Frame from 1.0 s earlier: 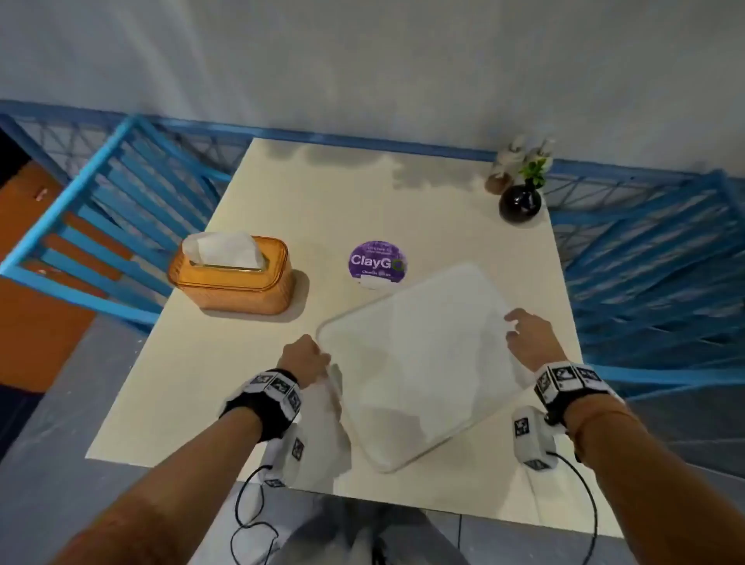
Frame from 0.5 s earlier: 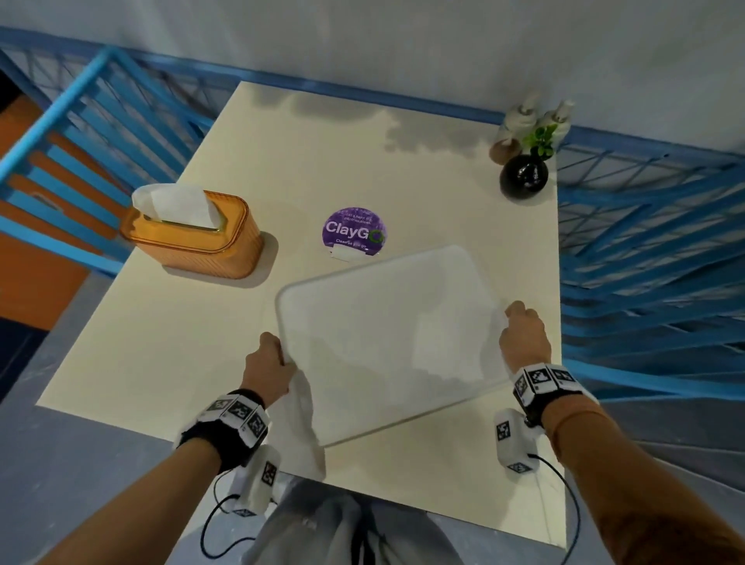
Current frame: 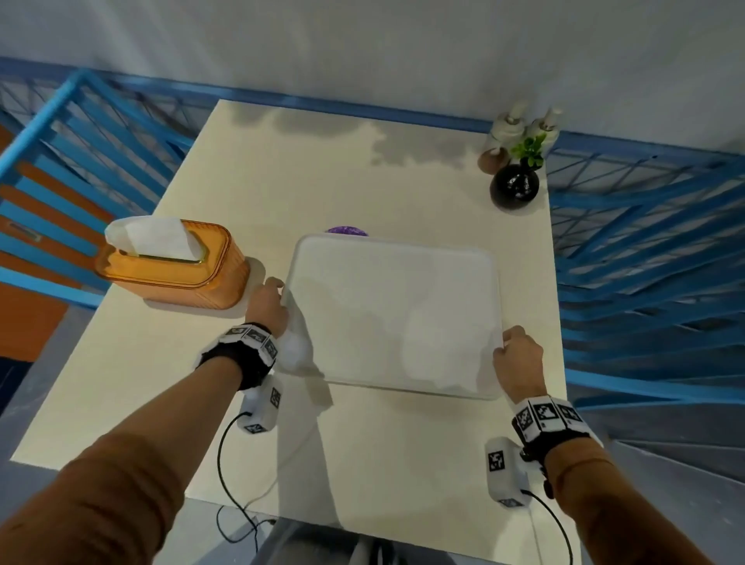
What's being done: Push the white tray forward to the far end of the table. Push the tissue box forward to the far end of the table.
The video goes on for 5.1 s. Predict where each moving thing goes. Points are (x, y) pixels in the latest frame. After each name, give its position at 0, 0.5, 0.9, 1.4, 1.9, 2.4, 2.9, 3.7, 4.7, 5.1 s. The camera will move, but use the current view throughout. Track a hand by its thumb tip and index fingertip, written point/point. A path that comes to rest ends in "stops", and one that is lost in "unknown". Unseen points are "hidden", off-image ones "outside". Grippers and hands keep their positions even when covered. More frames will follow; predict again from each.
white tray: (393, 312) (388, 299) (384, 234) (382, 182) (386, 164) stops
orange tissue box: (175, 262) (175, 262) (175, 262) (175, 262) (175, 262) (175, 262) (175, 262) (175, 262) (210, 176) (230, 123)
left hand: (276, 305)/(278, 287) (269, 340)/(273, 328) (280, 269)/(275, 257) (285, 211)/(280, 204) (292, 190)/(289, 185) (297, 189)/(293, 183) (305, 123)/(298, 90) (75, 271)/(86, 272) (168, 175)/(181, 180) (194, 116)/(205, 127)
right hand: (504, 350)/(506, 342) (497, 360)/(499, 352) (481, 290)/(482, 283) (473, 231)/(472, 226) (474, 212)/(475, 210) (473, 209)/(478, 207) (429, 150)/(423, 142) (216, 254)/(237, 250) (238, 177)/(246, 174) (259, 120)/(262, 121)

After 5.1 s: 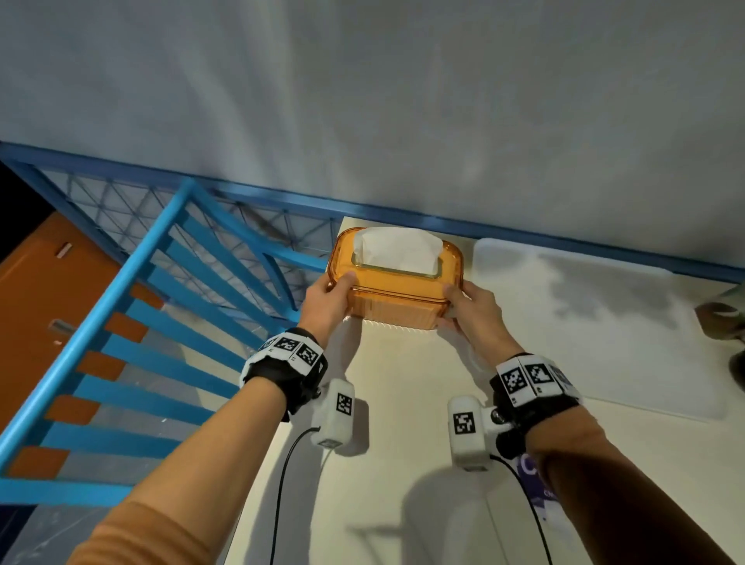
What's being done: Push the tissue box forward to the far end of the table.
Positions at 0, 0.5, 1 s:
orange tissue box: (396, 277) (399, 233) (398, 227)
left hand: (355, 272)/(354, 274) (363, 224)/(359, 231) (365, 213)/(357, 225)
right hand: (450, 285)/(441, 278) (445, 235)/(437, 240) (444, 224)/(437, 234)

